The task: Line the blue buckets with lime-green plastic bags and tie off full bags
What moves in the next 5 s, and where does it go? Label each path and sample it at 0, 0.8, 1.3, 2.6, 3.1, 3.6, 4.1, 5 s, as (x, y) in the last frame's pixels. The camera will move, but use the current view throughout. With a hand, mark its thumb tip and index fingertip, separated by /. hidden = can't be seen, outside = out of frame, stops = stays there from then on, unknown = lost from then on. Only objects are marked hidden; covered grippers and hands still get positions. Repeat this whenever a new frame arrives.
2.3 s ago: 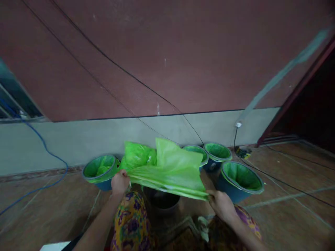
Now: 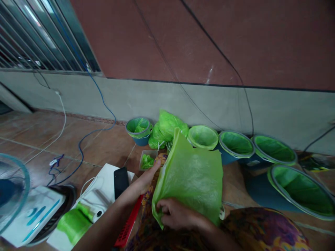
lime-green plastic bag: (189, 181) (169, 182) (146, 186) (229, 185) (320, 215) (316, 196) outside (240, 217)
left hand: (161, 161)/(167, 168) (150, 176)/(149, 173) (122, 187)/(120, 182) (180, 160)/(180, 157) (214, 153)/(211, 139) (217, 167)/(223, 154) (214, 161)/(214, 157) (200, 176)/(200, 175)
right hand: (165, 222)/(155, 217) (175, 177)/(173, 171) (177, 170)/(178, 165) (310, 217)/(304, 212) outside outside unknown

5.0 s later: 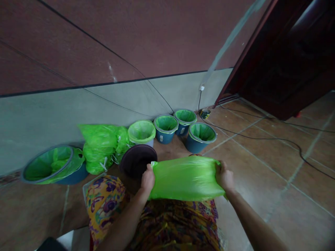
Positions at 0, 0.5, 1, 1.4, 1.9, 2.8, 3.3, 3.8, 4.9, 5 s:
lime-green plastic bag: (185, 178) (191, 180) (191, 183) (193, 173) (192, 172) (192, 182) (185, 170) (135, 166) (140, 167) (140, 167)
right hand: (217, 166)/(215, 163) (208, 162)/(206, 164) (213, 178)/(206, 174) (222, 172)/(220, 171) (235, 174)/(233, 175) (202, 178)/(200, 178) (201, 159)/(199, 162) (150, 159)/(146, 158) unknown

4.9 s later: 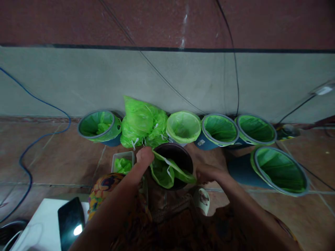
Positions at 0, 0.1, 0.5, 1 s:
left hand: (150, 153)/(151, 154) (153, 153)/(155, 153) (164, 159)/(166, 152) (147, 156)/(149, 154)

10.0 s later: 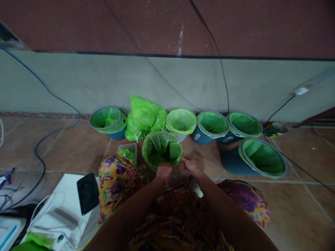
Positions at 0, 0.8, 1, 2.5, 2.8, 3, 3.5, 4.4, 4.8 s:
left hand: (169, 172)/(170, 171) (164, 178)/(166, 176) (168, 180)/(170, 176) (165, 171)/(167, 167) (169, 172)/(170, 171) (169, 172)/(169, 172) (167, 173)/(167, 172) (159, 169)/(160, 171) (159, 166)/(162, 163)
right hand: (181, 157)/(181, 161) (186, 159)/(184, 160) (184, 171)/(181, 173) (184, 163)/(180, 161) (182, 154)/(183, 157) (181, 154)/(181, 156) (182, 154)/(183, 157) (177, 169)/(171, 168) (184, 162)/(180, 163)

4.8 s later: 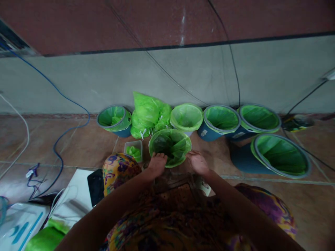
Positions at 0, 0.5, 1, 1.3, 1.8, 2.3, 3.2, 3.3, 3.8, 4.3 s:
left hand: (163, 163)/(166, 160) (172, 170)/(172, 168) (162, 164)/(165, 162) (176, 166)/(176, 166) (163, 163)/(163, 165) (177, 168)/(177, 166) (176, 170)/(176, 165) (176, 172)/(176, 169) (163, 162)/(164, 163) (177, 171)/(178, 169)
right hand: (189, 159)/(185, 160) (184, 161)/(182, 163) (188, 160)/(182, 159) (185, 161)/(182, 162) (186, 161)/(180, 157) (187, 161)/(185, 164) (183, 165)/(179, 165) (183, 168)/(180, 168) (193, 158)/(186, 156) (186, 166)/(183, 167)

